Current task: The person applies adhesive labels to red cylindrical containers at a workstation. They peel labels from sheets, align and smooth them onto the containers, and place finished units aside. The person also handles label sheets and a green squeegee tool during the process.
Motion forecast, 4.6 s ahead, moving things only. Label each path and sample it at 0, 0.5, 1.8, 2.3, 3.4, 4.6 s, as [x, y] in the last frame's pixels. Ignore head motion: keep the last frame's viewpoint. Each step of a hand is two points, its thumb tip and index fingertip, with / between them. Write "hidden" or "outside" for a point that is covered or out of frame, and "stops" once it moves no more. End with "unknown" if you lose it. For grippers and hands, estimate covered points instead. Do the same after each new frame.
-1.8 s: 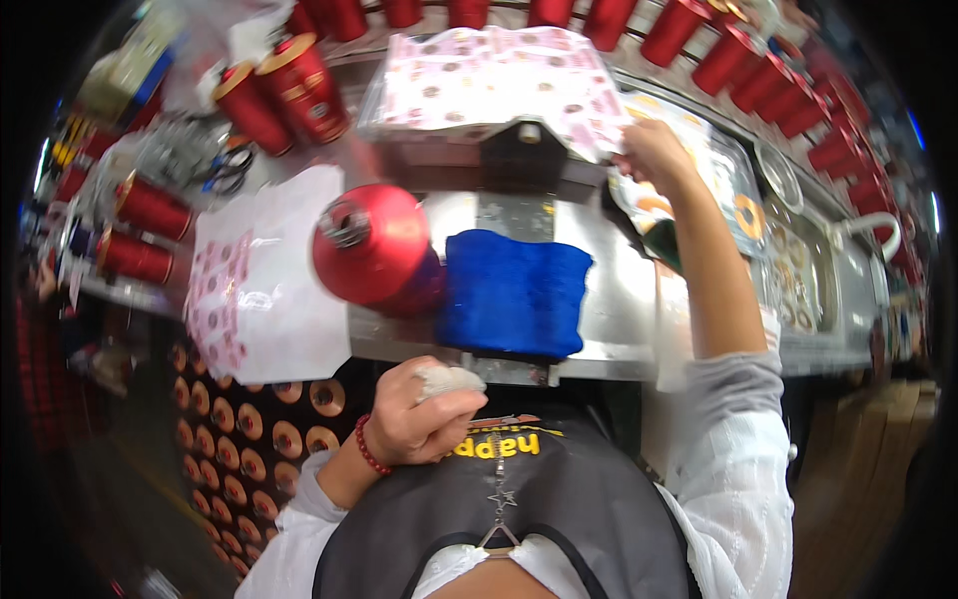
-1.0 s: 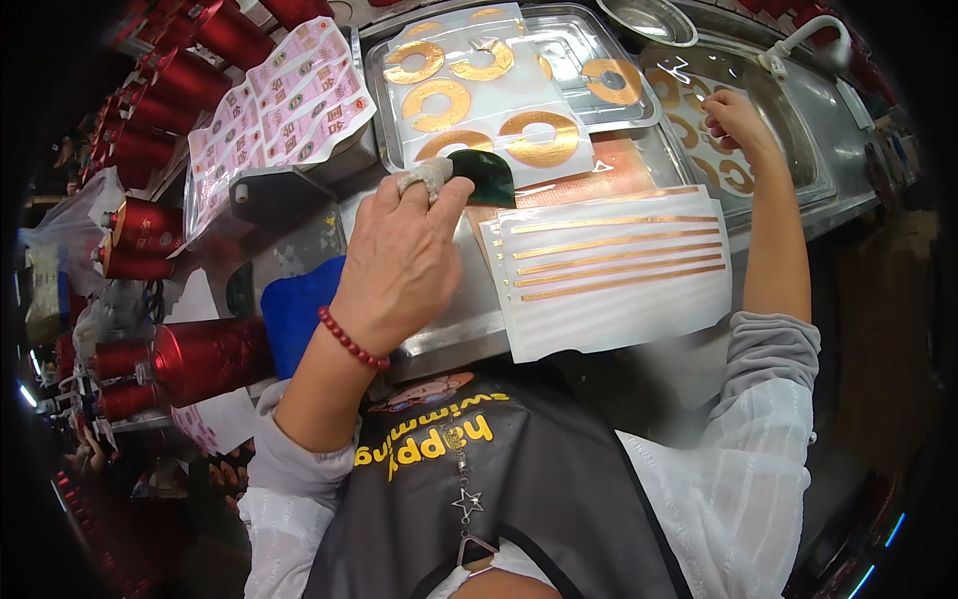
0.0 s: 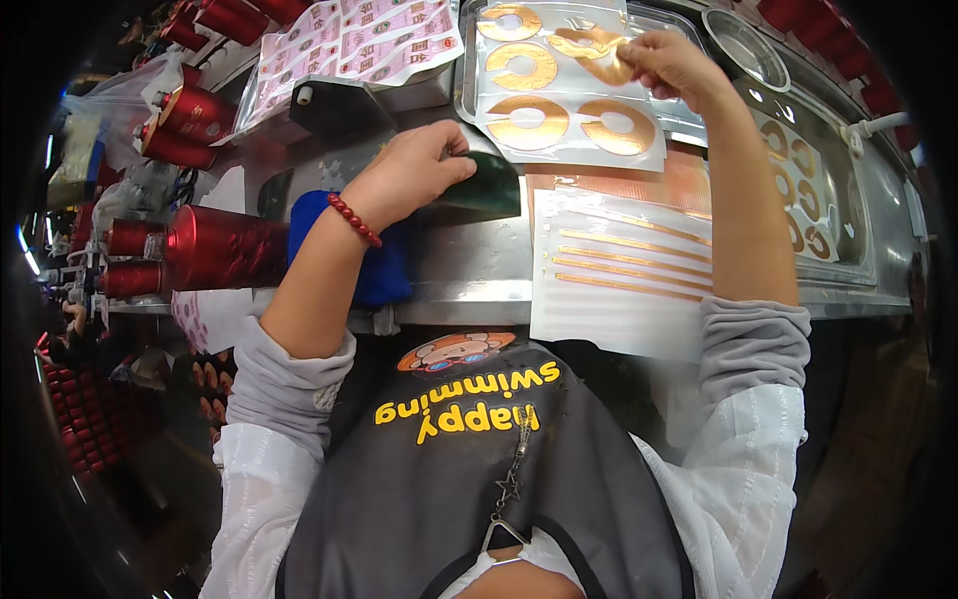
grey cloth wad: hidden hidden hidden [407, 263] hidden [620, 42]
green squeegee: [482, 186] [480, 215] hidden hidden hidden hidden
gold ring decal sheet: [566, 93] [572, 96] [562, 146] [537, 218] [533, 215] [529, 224]
single gold ring decal: [606, 60] [608, 81] [603, 129] [585, 205] [572, 201] [572, 201]
single gold ring decal: [509, 21] [509, 21] [509, 21] [509, 21] [541, 33] hidden
left hand: [470, 167]/[458, 159] [511, 116]/[484, 111] [478, 178]/[492, 178] [442, 295]/[456, 301] [526, 28]/[513, 32] [600, 97]/[641, 98]
right hand: [614, 47]/[626, 63] [653, 98]/[653, 99] [655, 194]/[637, 155] [626, 290]/[614, 248] [611, 290]/[619, 240] [611, 293]/[617, 246]

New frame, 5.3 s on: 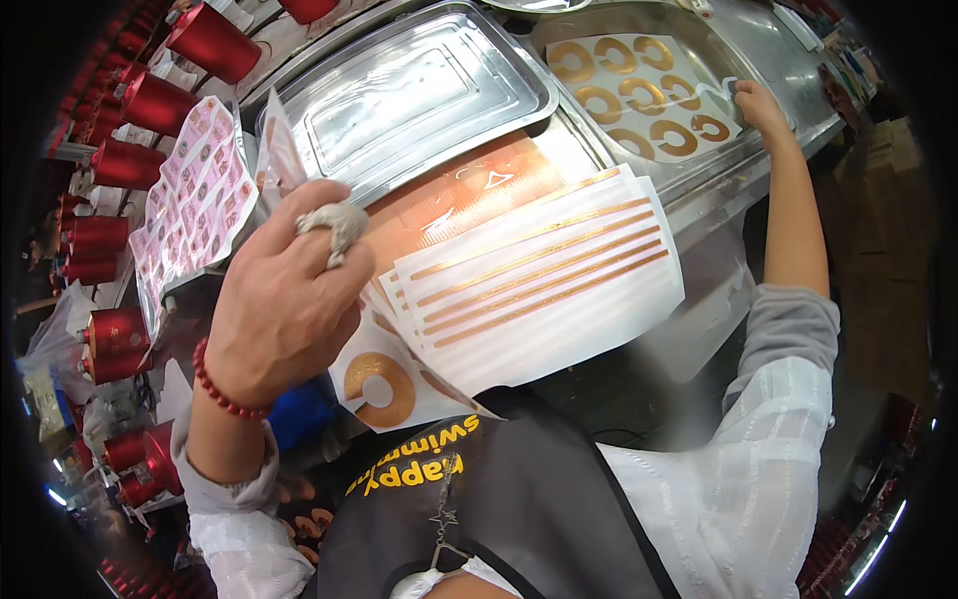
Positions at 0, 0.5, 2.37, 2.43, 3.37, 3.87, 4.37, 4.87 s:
grey cloth wad: [335, 228] [270, 331] [312, 286] [315, 289] [307, 311] [325, 323] [336, 223] [246, 326]
gold ring decal sheet: [367, 341] [312, 306] [441, 321] [442, 322] [433, 354] [349, 247] [450, 325] [423, 238]
gold ring decal sheet: [641, 97] [642, 106] hidden hidden [396, 130] [406, 122] [341, 83] [341, 83]
left hand: [344, 281]/[359, 260] [294, 345]/[305, 322] [322, 336]/[326, 324] [322, 339]/[328, 325] [320, 351]/[317, 332] [329, 369]/[327, 345] [343, 303]/[345, 278] [295, 333]/[286, 308]
right hand: [737, 93]/[730, 92] [721, 105]/[726, 112] unknown

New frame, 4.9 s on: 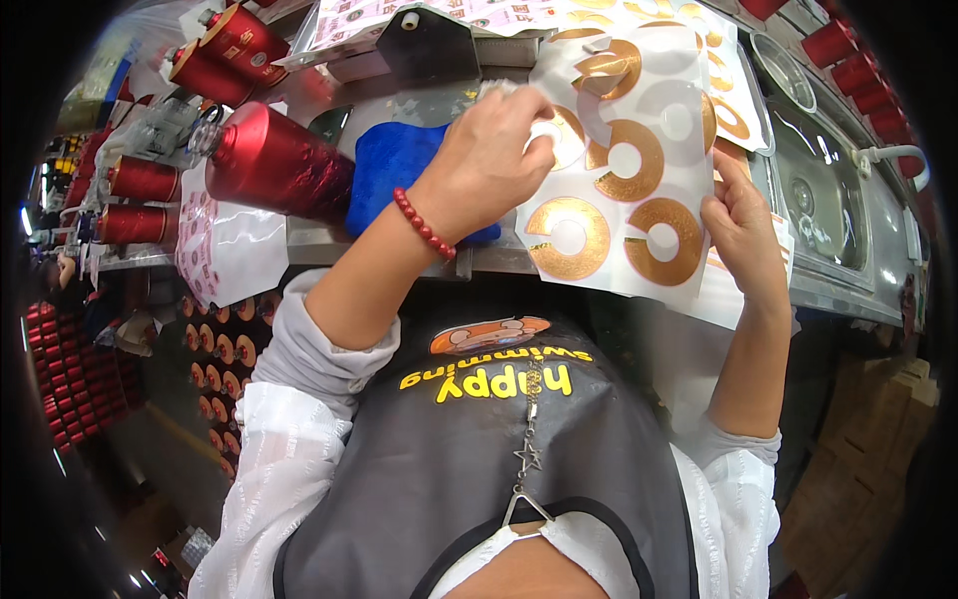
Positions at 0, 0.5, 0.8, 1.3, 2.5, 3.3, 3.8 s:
grey cloth wad: [498, 91] [559, 102] [523, 105] hidden [176, 276] hidden hidden
green squeegee: hidden hidden hidden hidden [559, 159] [510, 172] [510, 172]
gold ring decal sheet: [621, 165] [643, 170] [633, 174] [663, 154] [649, 68] stops
single gold ring decal: [626, 160] [641, 143] [634, 153] [668, 106] hidden hidden hidden
white sheet with a few pink labels: [229, 240] [229, 240] [229, 240] [229, 240] [229, 240] [262, 216] [252, 167]
left hand: [549, 133]/[557, 110] [624, 157]/[604, 123] [592, 142]/[579, 113] [559, 94]/[560, 75] [189, 268]/[176, 263] [180, 273]/[190, 265] [138, 247]/[138, 238]
right hand: [708, 200]/[693, 151] [728, 178]/[706, 136] [714, 180]/[699, 143] [752, 139]/[738, 95] [599, 171]/[578, 123] [392, 19]/[393, 17] [297, 122]/[261, 112]

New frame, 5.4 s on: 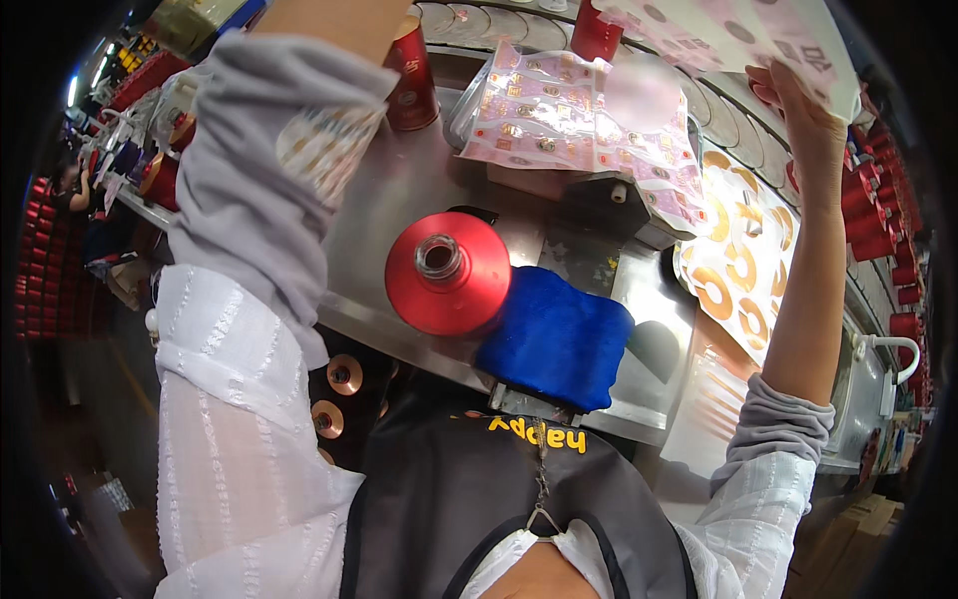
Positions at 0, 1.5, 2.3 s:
green squeegee: [669, 270] [677, 345] [682, 287]
white sheet with a few pink labels: [733, 37] [581, 116] [581, 116]
plain red bottle: [448, 276] [474, 267] [456, 268]
right hand: [774, 79]/[767, 65] [679, 343]/[688, 321] [795, 272]/[783, 251]

